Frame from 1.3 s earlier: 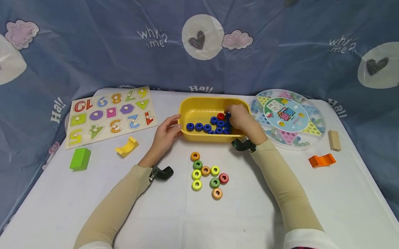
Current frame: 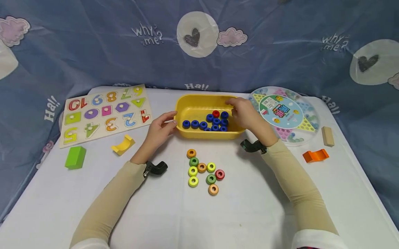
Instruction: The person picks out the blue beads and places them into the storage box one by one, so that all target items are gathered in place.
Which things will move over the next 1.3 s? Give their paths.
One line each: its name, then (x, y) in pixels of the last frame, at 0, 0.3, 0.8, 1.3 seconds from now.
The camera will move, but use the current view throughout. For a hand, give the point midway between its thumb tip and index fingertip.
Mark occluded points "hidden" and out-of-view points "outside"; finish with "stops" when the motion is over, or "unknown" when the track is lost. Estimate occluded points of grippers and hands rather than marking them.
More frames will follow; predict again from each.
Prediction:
right hand: (225, 107) (219, 111) (212, 115) (209, 113)

